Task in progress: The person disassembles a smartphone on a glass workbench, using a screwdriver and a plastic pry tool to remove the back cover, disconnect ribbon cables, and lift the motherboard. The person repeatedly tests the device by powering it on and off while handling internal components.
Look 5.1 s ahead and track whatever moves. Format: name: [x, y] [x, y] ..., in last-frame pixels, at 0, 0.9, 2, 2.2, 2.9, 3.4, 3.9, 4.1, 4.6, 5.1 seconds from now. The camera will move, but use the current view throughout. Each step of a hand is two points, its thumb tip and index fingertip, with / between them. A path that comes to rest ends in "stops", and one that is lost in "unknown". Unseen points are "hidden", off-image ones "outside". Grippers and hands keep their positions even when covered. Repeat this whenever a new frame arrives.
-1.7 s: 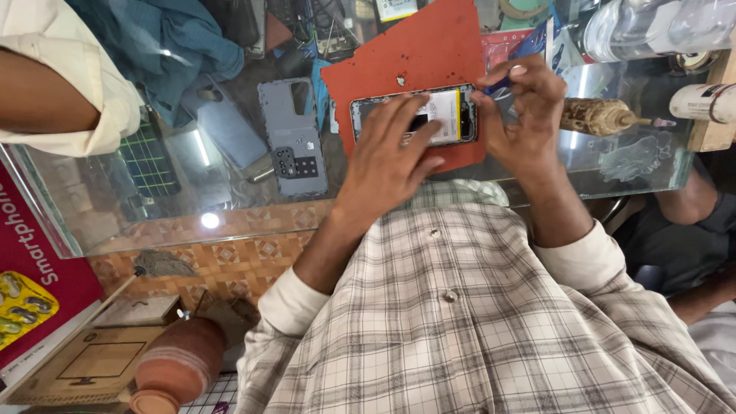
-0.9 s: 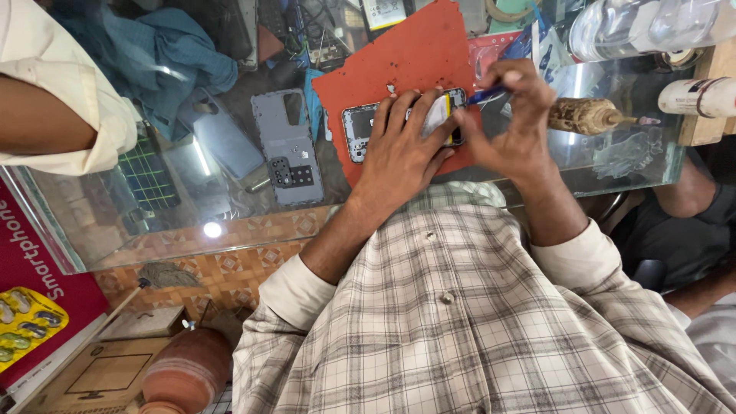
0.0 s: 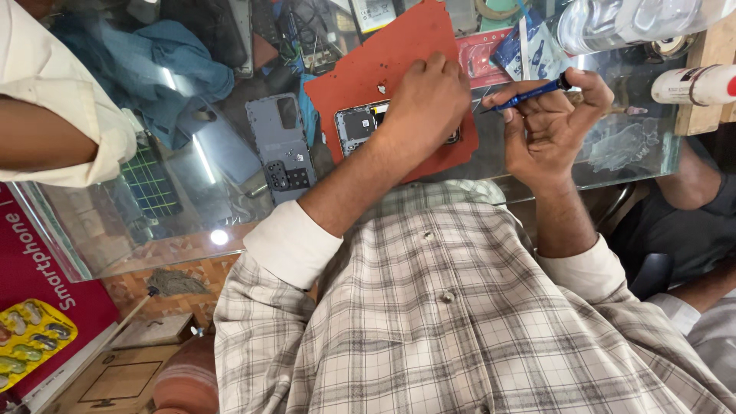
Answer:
opened smartphone: [397, 124] [400, 124] [402, 122] [402, 122] [368, 134] [370, 139] [381, 136] stops
blue screwdriver: [527, 94] [515, 91] [487, 96] [480, 97] [418, 119] [420, 114] [424, 120] [433, 118] [427, 123] [473, 104]
left hand: [449, 101]/[447, 89] [444, 104]/[445, 99] [375, 111]/[367, 97] [313, 127]/[300, 118] [367, 167]/[324, 126] [379, 170]/[339, 125] [393, 169]/[357, 122] [419, 181]/[399, 140] [424, 169]/[413, 143] [426, 128]/[426, 114]
right hand: [507, 106]/[567, 78] [497, 104]/[561, 72] [470, 110]/[520, 82] [469, 107]/[509, 84] [419, 128]/[430, 118] [417, 115]/[420, 97] [437, 127]/[430, 112] [432, 118]/[440, 100] [426, 135]/[433, 119] [460, 113]/[495, 88]

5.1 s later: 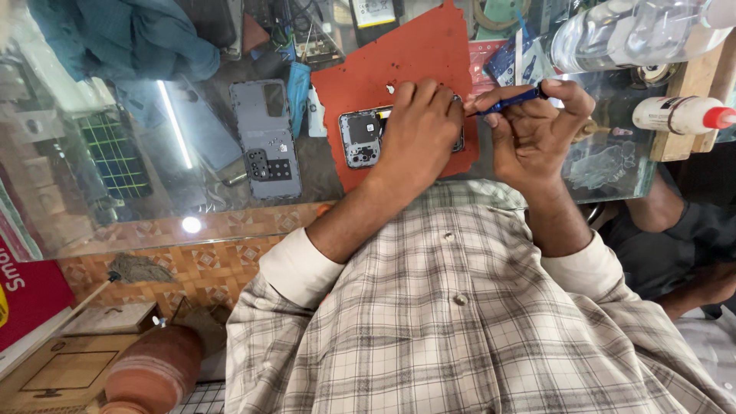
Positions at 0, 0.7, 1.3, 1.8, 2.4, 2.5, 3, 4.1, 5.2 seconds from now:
blue screwdriver: [509, 102] [472, 122] [474, 108] [472, 113] [480, 112] [484, 108] [533, 104] [467, 122] [481, 120]
left hand: [449, 123]/[450, 110] [316, 136]/[307, 122] [285, 156]/[279, 141] [457, 160]/[456, 120] [456, 159]/[458, 122] [455, 158]/[458, 123] [468, 130]/[466, 118] [285, 159]/[271, 137] [434, 160]/[426, 136]
right hand: [491, 110]/[540, 87] [472, 127]/[488, 121] [462, 108]/[497, 93] [475, 121]/[489, 113] [473, 116]/[496, 100] [465, 116]/[508, 98] [507, 111]/[571, 88] [458, 119]/[478, 106] [484, 125]/[522, 105]

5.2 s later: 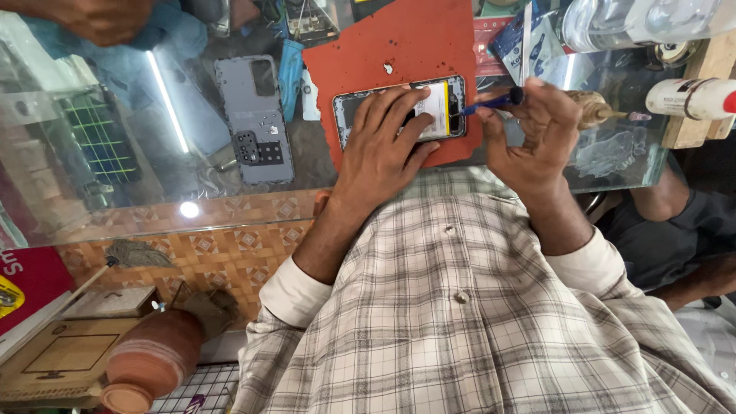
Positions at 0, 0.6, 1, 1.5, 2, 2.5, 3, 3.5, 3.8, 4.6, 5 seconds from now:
blue screwdriver: [489, 103] [476, 109] [480, 103] [491, 107] [526, 110] [495, 125] [483, 130] [480, 125] [480, 126] [474, 130] [509, 121]
left hand: [437, 146]/[429, 120] [437, 145]/[430, 119] [438, 145]/[430, 118] [446, 132]/[439, 117] [451, 113]/[445, 100] [312, 121]/[304, 113] [270, 140]/[260, 130] [385, 144]/[372, 127] [440, 143]/[430, 113] [443, 140]/[434, 114] [458, 138]/[451, 124]
right hand: [491, 108]/[533, 87] [463, 122]/[499, 106] [461, 107]/[504, 77] [482, 112]/[521, 98] [506, 120]/[570, 99] [479, 131]/[525, 116] [469, 127]/[504, 118] [472, 127]/[503, 112] [463, 127]/[497, 112] [473, 141]/[492, 129] [495, 124]/[537, 114]

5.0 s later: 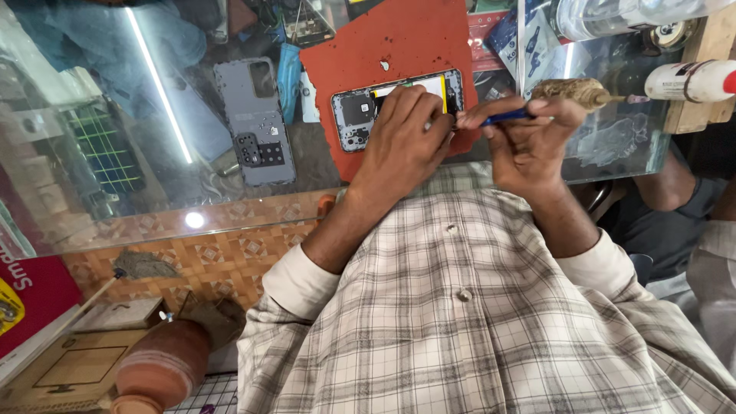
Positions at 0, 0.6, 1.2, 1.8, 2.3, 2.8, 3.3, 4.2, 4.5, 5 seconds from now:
blue screwdriver: [501, 116] [514, 106] [504, 110] [491, 117] [489, 111] [473, 122] [429, 164] [433, 150] [443, 140] [434, 148]
left hand: [452, 135]/[444, 121] [449, 126]/[441, 115] [440, 124]/[440, 113] [431, 136]/[410, 103] [432, 134]/[412, 101] [428, 136]/[408, 101] [428, 137]/[409, 103] [435, 167]/[415, 156] [440, 155]/[428, 142] [417, 159]/[424, 138]
right hand: [488, 119]/[528, 107] [498, 117]/[547, 90] [490, 118]/[538, 100] [479, 125]/[518, 113] [465, 113]/[512, 90] [471, 137]/[492, 129] [458, 146]/[456, 127] [463, 125]/[477, 117] [458, 122]/[479, 117] [439, 139]/[445, 133]

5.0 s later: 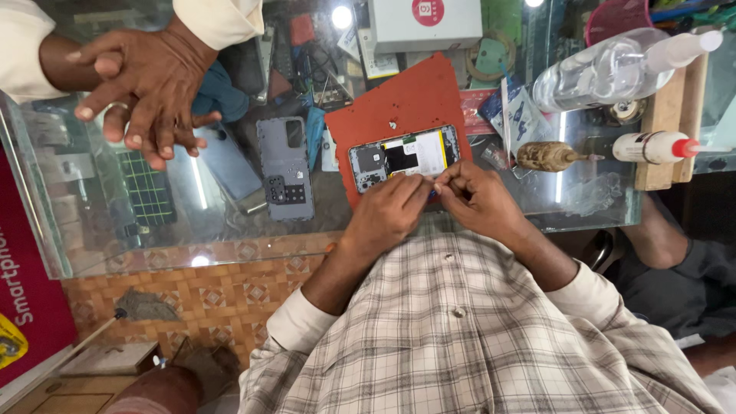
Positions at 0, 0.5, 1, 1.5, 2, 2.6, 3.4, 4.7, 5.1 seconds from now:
blue screwdriver: [434, 193] [401, 218] [508, 153] [503, 153] [479, 158] [478, 159] [474, 162] [479, 110] [476, 119]
left hand: [420, 201]/[426, 183] [294, 184]/[290, 165] [437, 180]/[440, 170] [442, 171]/[440, 161] [441, 178]/[440, 162] [443, 179]/[440, 164] [443, 177]/[441, 162] [444, 179]/[443, 169] [388, 169]/[382, 160]
right hand: [439, 187]/[444, 183] [436, 218]/[415, 202] [498, 166]/[538, 142] [494, 165]/[533, 141] [470, 171]/[501, 157] [471, 169]/[500, 159] [468, 169]/[494, 160] [481, 143]/[485, 113] [482, 150]/[484, 123]

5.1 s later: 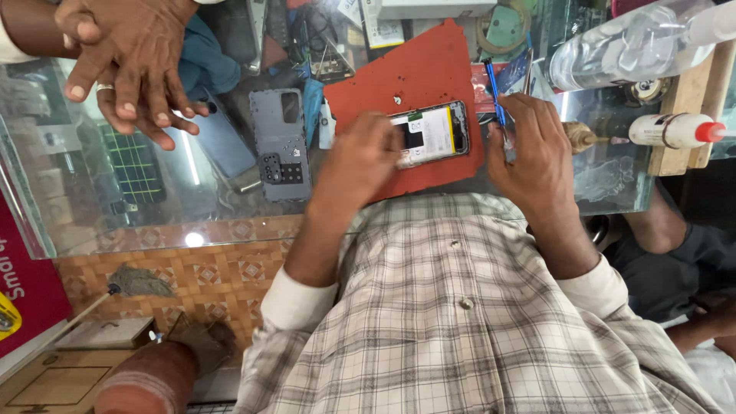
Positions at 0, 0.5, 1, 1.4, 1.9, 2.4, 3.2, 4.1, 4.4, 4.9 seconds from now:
opened smartphone: [412, 137] [414, 137] [429, 142] [428, 130] [405, 117] [404, 116] [407, 121] [380, 109] [382, 106] [370, 104]
left hand: [393, 146]/[388, 136] [374, 153]/[358, 111] [435, 173]/[407, 124] [408, 137]/[409, 98] [426, 125]/[381, 78] [439, 134]/[369, 66] [444, 143]/[377, 70] [420, 123]/[332, 70] [421, 125]/[336, 67] [410, 123]/[326, 66]
right hand: [497, 127]/[502, 97] [472, 141]/[474, 114] [440, 193]/[449, 183] [458, 155]/[427, 150] [464, 161]/[448, 154] [453, 171]/[444, 171] [446, 179]/[444, 180] [432, 162]/[444, 159] [436, 162]/[448, 161] [447, 160]/[453, 162]

